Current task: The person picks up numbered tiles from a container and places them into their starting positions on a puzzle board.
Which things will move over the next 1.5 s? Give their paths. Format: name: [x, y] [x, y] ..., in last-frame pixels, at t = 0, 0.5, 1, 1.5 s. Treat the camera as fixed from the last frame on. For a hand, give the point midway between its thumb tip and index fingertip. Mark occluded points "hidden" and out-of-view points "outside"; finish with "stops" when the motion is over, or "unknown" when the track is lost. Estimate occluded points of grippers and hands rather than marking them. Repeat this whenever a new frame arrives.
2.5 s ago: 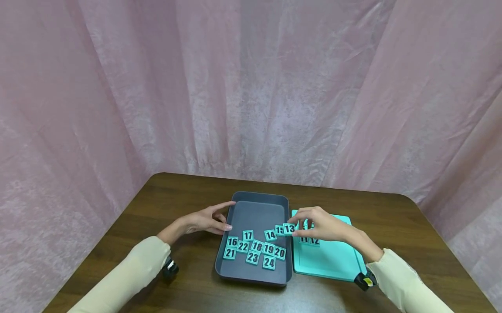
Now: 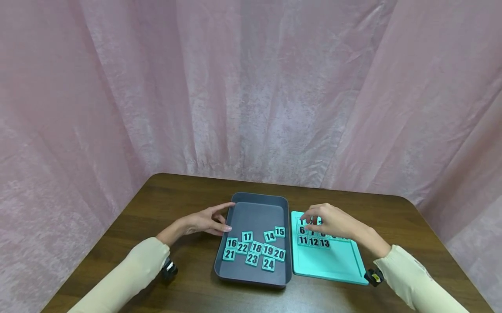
right hand: [300, 225] [269, 235] stops

